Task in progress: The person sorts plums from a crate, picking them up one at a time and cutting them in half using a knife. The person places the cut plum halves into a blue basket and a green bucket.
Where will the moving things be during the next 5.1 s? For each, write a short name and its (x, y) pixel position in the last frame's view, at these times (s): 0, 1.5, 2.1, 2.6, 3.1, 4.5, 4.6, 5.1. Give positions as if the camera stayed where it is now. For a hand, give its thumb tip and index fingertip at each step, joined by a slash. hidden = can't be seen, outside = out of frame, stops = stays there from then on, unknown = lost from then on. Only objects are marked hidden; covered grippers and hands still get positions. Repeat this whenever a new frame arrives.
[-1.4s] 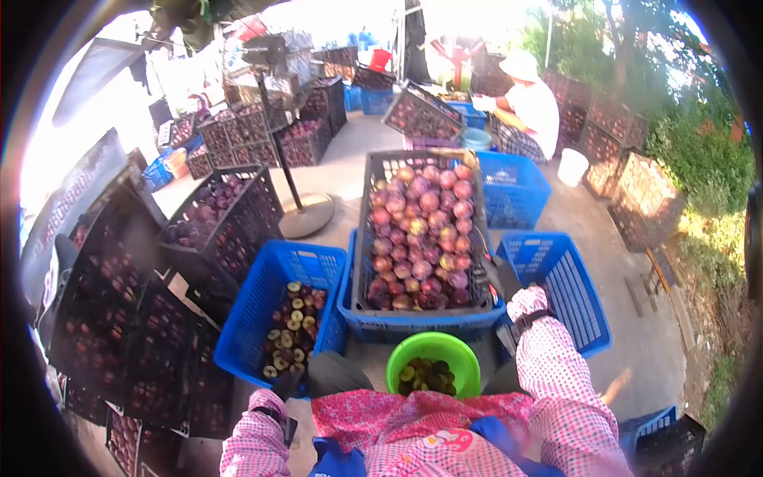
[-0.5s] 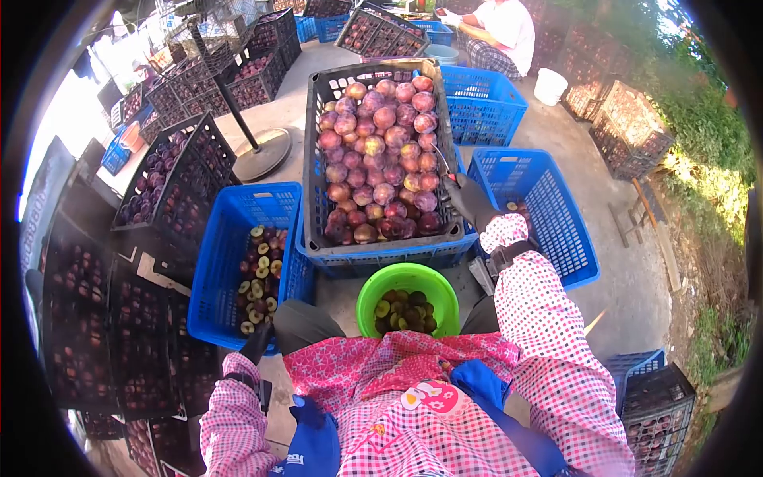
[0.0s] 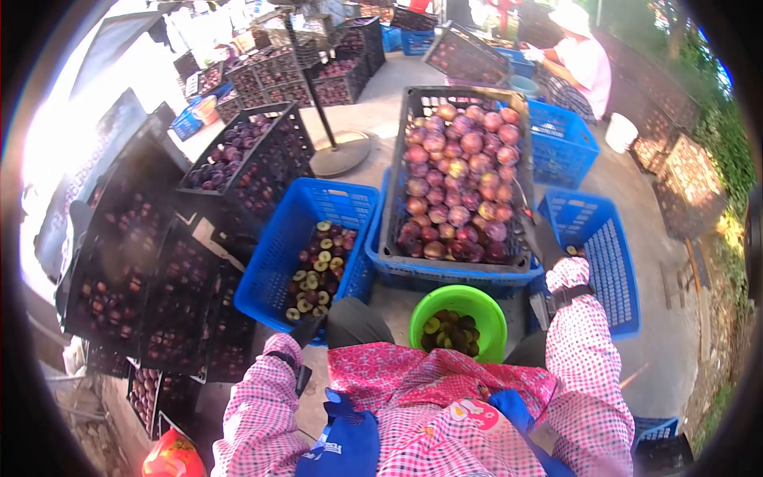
left hand: (321, 314)/(330, 317) (326, 318)/(329, 320) (328, 316)/(331, 319) (328, 317)/(333, 318) (330, 317)/(324, 312) (329, 314)/(330, 309) (328, 315)/(330, 313) (389, 230)/(386, 210)

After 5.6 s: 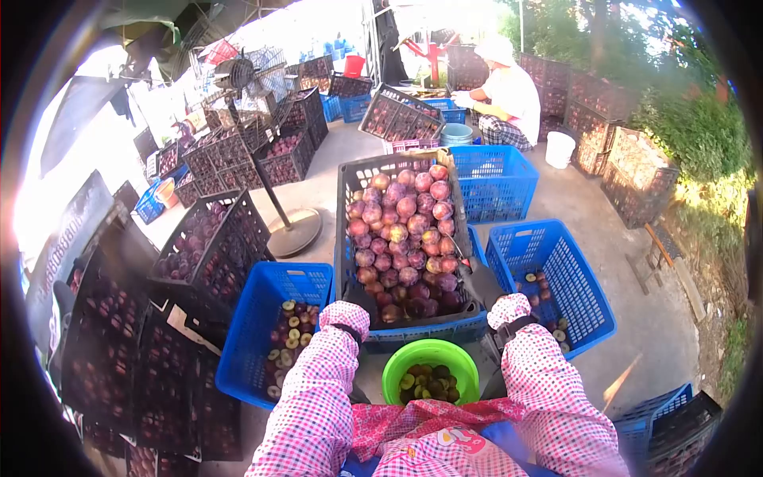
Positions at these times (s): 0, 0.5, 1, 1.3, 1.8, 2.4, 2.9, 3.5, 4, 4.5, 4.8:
curved knife with red handle: (461, 256) (439, 262) (402, 303) (404, 304) (411, 302) (408, 318) (409, 315) (410, 314) (413, 311) (421, 300) (420, 303)
red-purple plum: hidden (384, 296) (392, 316) (397, 320) (401, 312) (395, 305) (403, 307) (407, 308) (404, 305) (415, 325) (422, 325)
left hand: (378, 312)/(373, 306) (379, 290)/(391, 287) (374, 313)/(398, 305) (381, 312)/(401, 306) (404, 311)/(406, 297) (392, 313)/(389, 294) (398, 310)/(402, 297) (391, 303)/(414, 294) (410, 317)/(396, 286) (397, 315)/(424, 308) (397, 314)/(425, 309)
right hand: (459, 265)/(465, 263) (444, 276)/(451, 273) (408, 320)/(419, 316) (411, 325)/(419, 313) (414, 325)/(428, 317) (412, 335)/(423, 327) (411, 331)/(422, 325) (411, 334)/(422, 323) (410, 333)/(422, 321) (411, 336)/(420, 314) (407, 337)/(425, 307)

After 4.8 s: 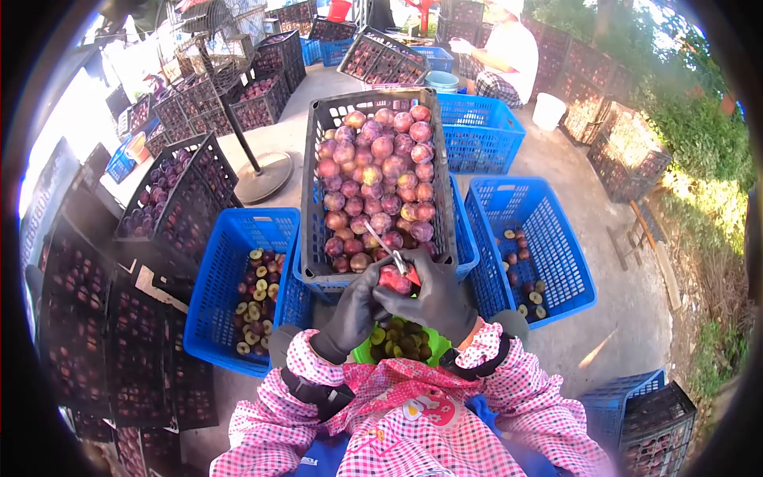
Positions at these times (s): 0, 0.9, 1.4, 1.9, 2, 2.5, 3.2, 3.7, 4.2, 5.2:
curved knife with red handle: (393, 254) (426, 238) (440, 264) (454, 236) (446, 240) (413, 267) (431, 249) (412, 274) (405, 284) (410, 286)
red-purple plum: (395, 280) (385, 294) hidden hidden hidden hidden hidden hidden hidden hidden
large red plum: hidden hidden hidden hidden (398, 239) (399, 277) (398, 266) (394, 269) (395, 269) (401, 264)
cut plum half: hidden (420, 267) (436, 300) hidden hidden hidden hidden hidden hidden hidden
left hand: (366, 266)/(399, 261) (372, 272)/(400, 283) (263, 252)/(253, 246) (396, 259)/(391, 250) (400, 237)/(404, 235) (384, 266)/(407, 260) (377, 270)/(389, 241) (375, 268)/(396, 253) (373, 264)/(393, 249) (395, 264)/(407, 243)
right hand: (378, 295)/(399, 259) (432, 258)/(410, 252) (441, 285)/(432, 274) (455, 253)/(444, 248) (449, 259)/(442, 251) (418, 286)/(427, 283) (426, 259)/(418, 267) (414, 295)/(420, 295) (404, 304)/(411, 298) (408, 302)/(414, 292)

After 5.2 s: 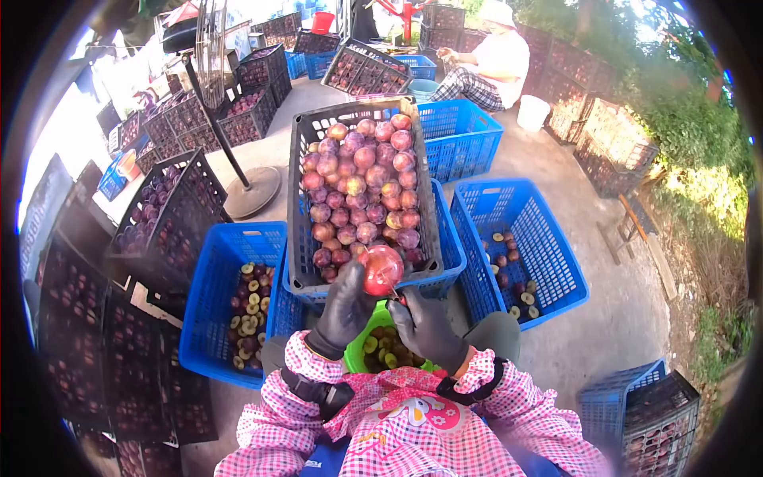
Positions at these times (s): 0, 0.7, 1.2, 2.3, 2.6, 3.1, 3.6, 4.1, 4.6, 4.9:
curved knife with red handle: (392, 291) (394, 279) (409, 236) (394, 255) (434, 237) (490, 211) (431, 214) stops
large red plum: (380, 270) (363, 259) (394, 270) (373, 266) (313, 250) hidden hidden hidden hidden hidden
cut plum half: hidden hidden hidden (381, 280) (422, 250) hidden hidden hidden hidden hidden
left hand: (374, 269)/(386, 248) (373, 266)/(360, 234) (365, 251)/(387, 253) (341, 248)/(383, 242) (281, 251)/(314, 241) (343, 257)/(337, 252) (350, 270)/(340, 267) (363, 265)/(339, 248) stops
right hand: (390, 307)/(397, 296) (393, 303)/(401, 289) (376, 293)/(398, 245) (371, 287)/(396, 244) (406, 275)/(427, 234) (477, 221)/(485, 219) (419, 233)/(439, 226) stops

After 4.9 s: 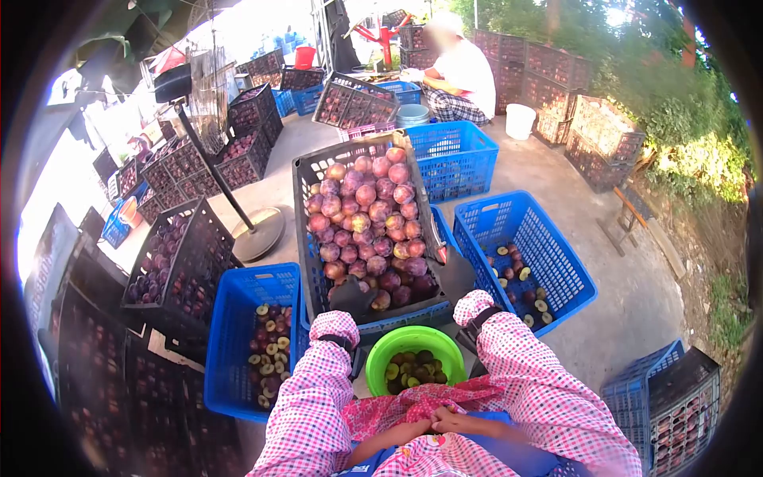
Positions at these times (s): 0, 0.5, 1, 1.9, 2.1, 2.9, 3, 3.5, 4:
left hand: (376, 293)/(351, 283) (377, 293)/(355, 286) (376, 294)/(351, 282) (378, 295)/(355, 289) (377, 296)/(356, 287) (376, 299)/(357, 289) (378, 296)/(356, 286) (374, 303)/(357, 283) (373, 306)/(372, 292)

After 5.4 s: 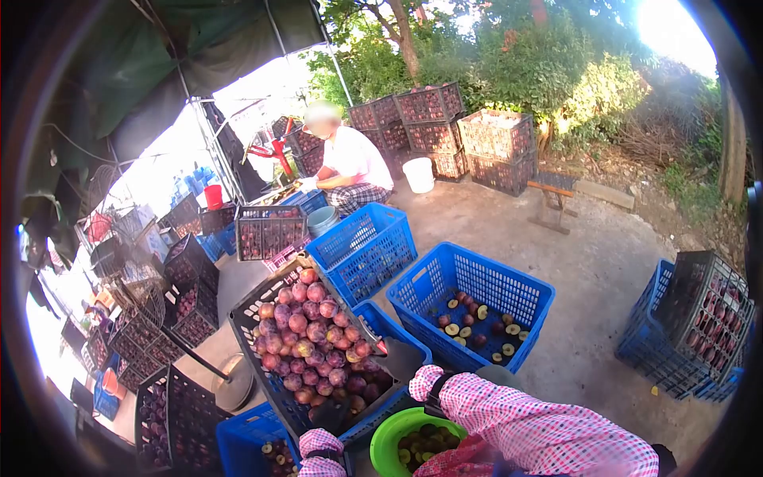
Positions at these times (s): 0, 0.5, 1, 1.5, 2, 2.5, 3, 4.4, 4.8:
curved knife with red handle: (373, 339) (374, 338) (375, 338) (385, 328) (339, 412) (348, 423) (350, 419) (358, 432) (362, 432)
red-orange plum: hidden hidden hidden (312, 403) (337, 425) (342, 431) (333, 424) (336, 424) (342, 425)
left hand: (350, 417)/(344, 399) (340, 414)/(341, 408) (333, 412)/(335, 406) (292, 402)/(307, 394) (313, 421)/(339, 413) (319, 431)/(345, 417) (320, 430)/(333, 410) (312, 428)/(341, 407) (341, 432)/(342, 412)
right hand: (371, 359)/(385, 347) (370, 358)/(385, 349) (370, 358)/(385, 349) (381, 339)/(393, 331) (353, 429)/(349, 414) (358, 437)/(359, 421) (358, 433)/(363, 438) (364, 443)/(365, 431) (364, 442)/(362, 432)

